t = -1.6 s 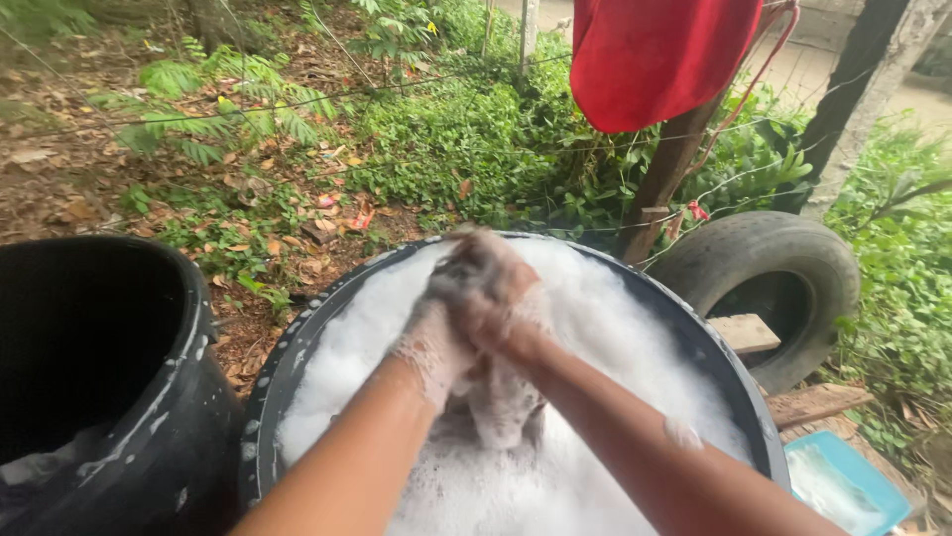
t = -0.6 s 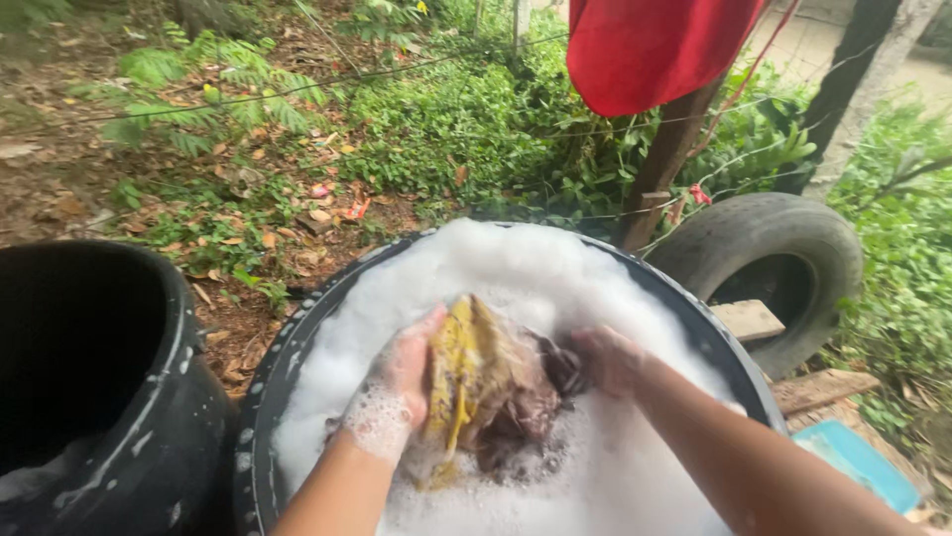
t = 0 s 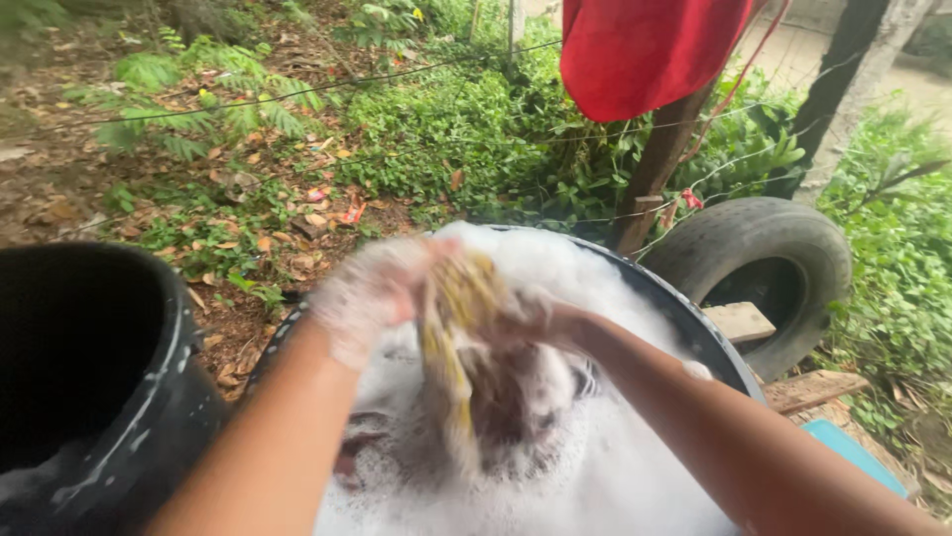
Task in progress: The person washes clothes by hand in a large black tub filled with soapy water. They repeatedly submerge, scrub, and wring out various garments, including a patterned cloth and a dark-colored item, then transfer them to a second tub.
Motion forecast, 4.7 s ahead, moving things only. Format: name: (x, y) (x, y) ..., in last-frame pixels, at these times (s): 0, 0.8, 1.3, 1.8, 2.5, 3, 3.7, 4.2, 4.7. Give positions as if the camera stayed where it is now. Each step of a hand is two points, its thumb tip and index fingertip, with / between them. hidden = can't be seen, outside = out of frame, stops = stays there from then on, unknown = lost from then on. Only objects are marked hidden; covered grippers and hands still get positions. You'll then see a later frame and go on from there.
yellow, brown and gray patterned garment: (479, 350) (505, 350) (503, 311) (494, 394) (509, 340) (490, 342) (485, 387) (471, 324) (490, 337)
left hand: (447, 236)/(457, 250) (492, 264)/(518, 279) (323, 141)/(492, 175) (487, 341)/(498, 348) (492, 272)/(503, 286) (436, 226)/(496, 250) (418, 323)/(476, 355) (427, 269)/(418, 283) (480, 242)/(509, 259)
right hand: (475, 344)/(468, 321) (527, 262)/(508, 263) (557, 335)/(543, 334) (506, 397)/(497, 332) (489, 300)/(491, 240) (537, 351)/(547, 294) (556, 305)/(539, 273) (471, 298)/(463, 265) (472, 285)/(476, 270)

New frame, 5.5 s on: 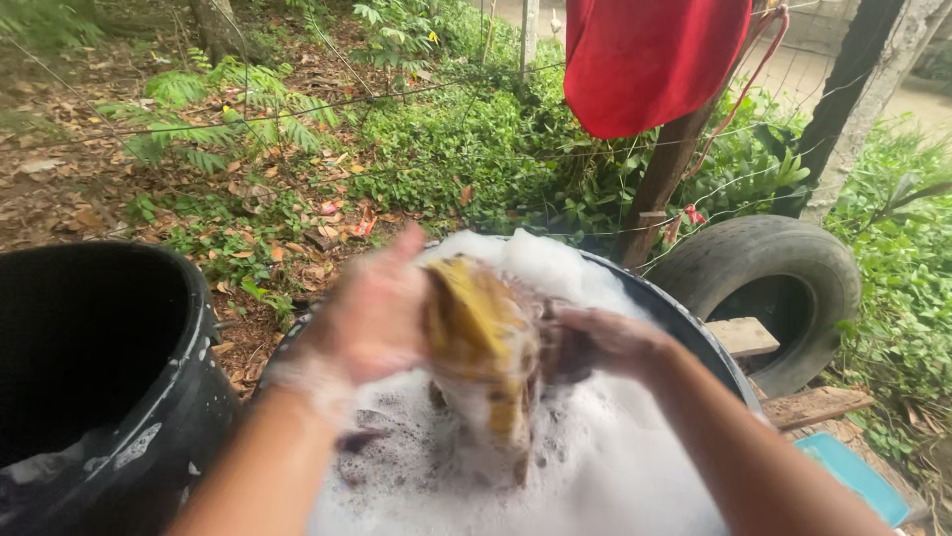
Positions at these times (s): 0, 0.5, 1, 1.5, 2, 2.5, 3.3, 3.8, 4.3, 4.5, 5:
yellow, brown and gray patterned garment: (488, 350) (487, 403) (473, 332) (492, 366) (470, 389) (429, 328) (477, 334) (484, 383) (447, 325) (452, 328) (460, 362)
left hand: (406, 227)/(489, 291) (495, 327)/(497, 324) (471, 272)/(495, 280) (478, 250)/(541, 289) (396, 322)/(445, 346) (440, 287)/(457, 295) (427, 252)/(452, 263) (419, 329)/(469, 344) (325, 202)/(418, 250) (261, 205)/(362, 257) (441, 295)/(440, 298)
right hand: (557, 317)/(532, 326) (501, 395)/(495, 353) (477, 267)/(467, 258) (539, 289)/(507, 294) (496, 301)/(502, 265) (411, 303)/(431, 275) (487, 312)/(493, 286) (505, 344)/(504, 324) (554, 347)/(546, 338) (596, 301)/(580, 303) (466, 383)/(483, 345)

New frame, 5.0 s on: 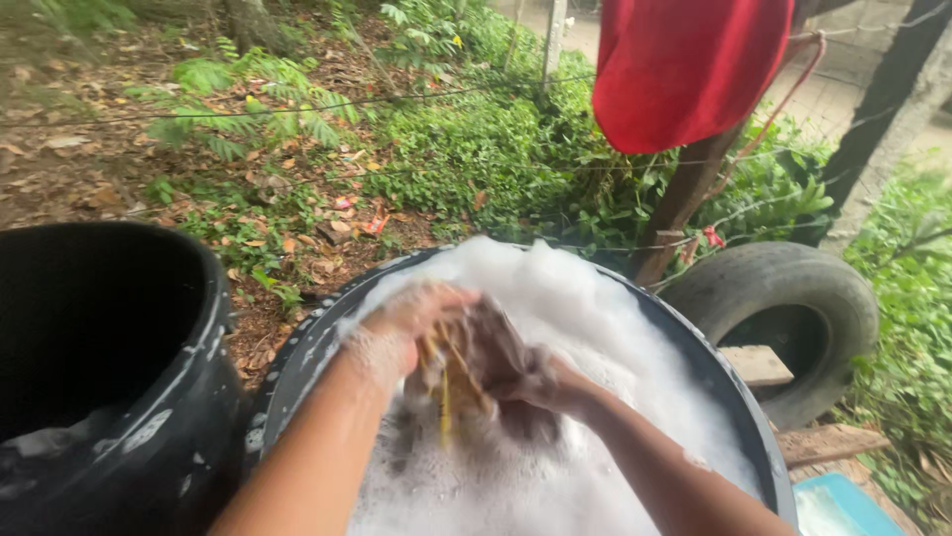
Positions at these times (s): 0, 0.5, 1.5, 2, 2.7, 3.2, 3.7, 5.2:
yellow, brown and gray patterned garment: (476, 372) (501, 348) (470, 334) (487, 334) (519, 413) (533, 381) (534, 373) (509, 387)
left hand: (462, 302)/(460, 305) (497, 278)/(527, 282) (410, 226)/(417, 228) (494, 259)/(511, 275) (544, 297)/(552, 311) (512, 261)/(527, 278) (525, 296)/(546, 304) (447, 317)/(420, 305)
right hand: (482, 395)/(499, 356) (508, 279)/(481, 265) (504, 373)/(519, 344) (497, 248)/(466, 252) (516, 352)/(487, 331) (504, 272)/(490, 281) (533, 325)/(529, 304) (585, 324)/(564, 327)

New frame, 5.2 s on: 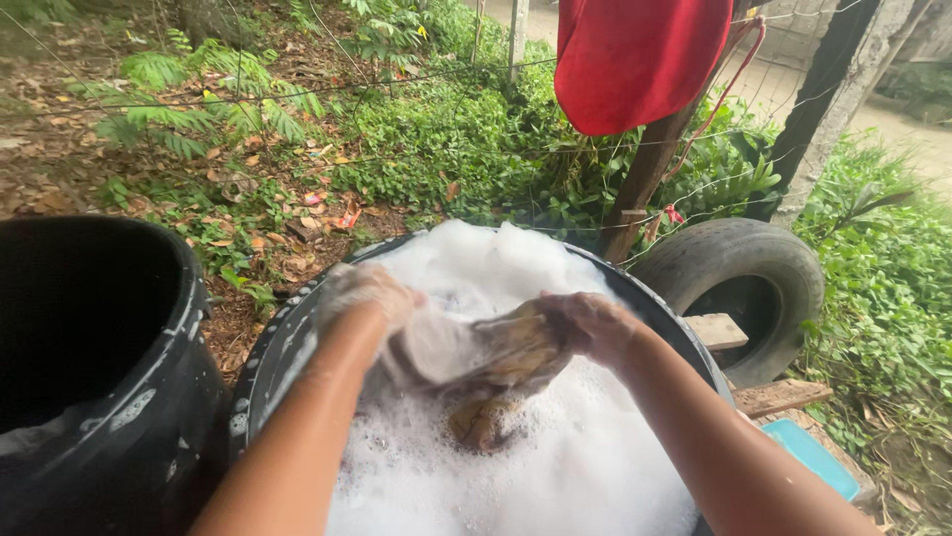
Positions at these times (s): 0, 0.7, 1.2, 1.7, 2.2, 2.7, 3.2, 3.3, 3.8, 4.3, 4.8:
yellow, brown and gray patterned garment: (483, 360) (464, 326) (455, 333) (450, 381) (467, 396) (468, 326) (426, 374) (447, 366) (434, 317) (440, 357) (435, 318)
left hand: (421, 296)/(394, 286) (436, 215)/(435, 233) (348, 261)/(354, 271) (445, 442)/(428, 378) (439, 457)/(436, 410) (447, 274)/(450, 275) (401, 262)/(395, 256) (442, 291)/(446, 293) (440, 260)/(478, 248) (371, 270)/(398, 259) (381, 243)/(393, 247)
right hand: (554, 299)/(534, 303) (492, 336)/(497, 322) (553, 262)/(538, 256) (466, 389)/(472, 400) (477, 412)/(479, 414) (475, 284)/(471, 267) (490, 323)/(484, 326) (491, 304)/(484, 293) (469, 209)/(424, 233) (546, 290)/(555, 280) (441, 271)/(448, 248)

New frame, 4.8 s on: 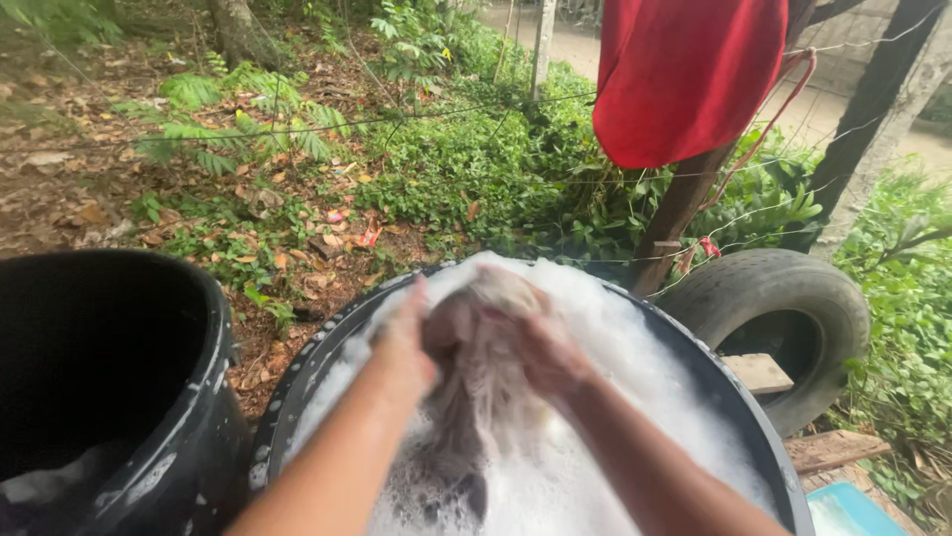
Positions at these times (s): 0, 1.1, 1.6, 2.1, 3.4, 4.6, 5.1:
yellow, brown and gray patterned garment: (476, 365) (508, 410) (515, 360) (535, 386) (533, 377) (506, 369) (499, 400)
left hand: (422, 284)/(432, 286) (514, 292)/(520, 294) (525, 307)/(546, 308) (516, 304)/(554, 307) (511, 282)/(565, 299) (374, 288)/(461, 287) (459, 318)/(471, 327)
right hand: (485, 318)/(490, 289) (505, 371)/(505, 321) (508, 293)/(499, 277) (534, 316)/(528, 297) (568, 362)/(528, 377) (612, 316)/(588, 287) (515, 396)/(516, 361)

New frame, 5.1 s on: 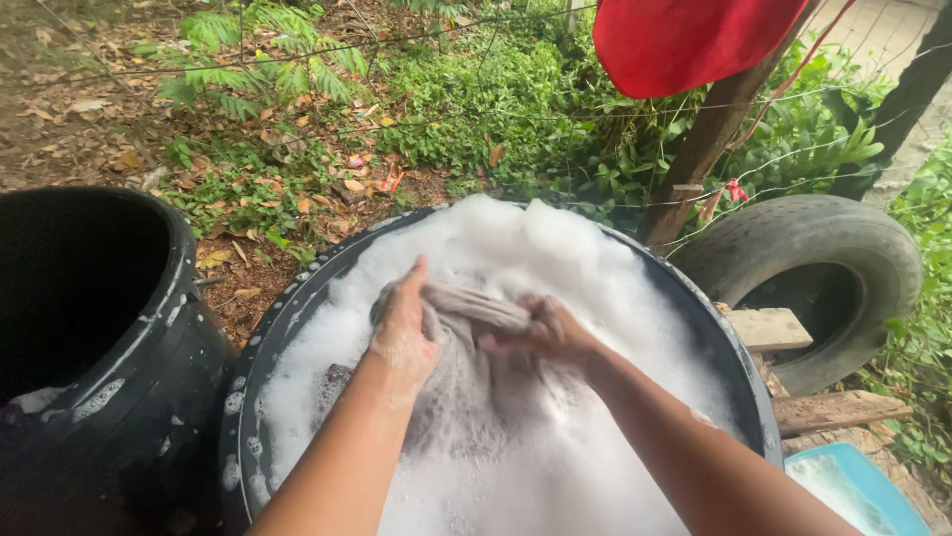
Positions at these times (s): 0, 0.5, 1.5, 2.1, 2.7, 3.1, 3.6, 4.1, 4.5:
yellow, brown and gray patterned garment: (469, 350) (467, 332) (475, 314) (496, 334) (472, 324) (473, 321) (468, 307) (488, 316) (481, 370)
left hand: (432, 266)/(447, 276) (479, 265)/(493, 280) (479, 249)/(509, 264) (464, 245)/(510, 253) (426, 225)/(446, 230) (469, 277)/(457, 261) (441, 193)/(496, 210) (358, 266)/(431, 271) (357, 277)/(444, 287)
right hand: (480, 346)/(490, 312) (452, 283)/(457, 263) (463, 255)/(458, 238) (501, 250)/(502, 247) (448, 279)/(453, 255) (476, 276)/(447, 279) (499, 300)/(508, 284) (537, 247)/(506, 252) (551, 280)/(558, 244)

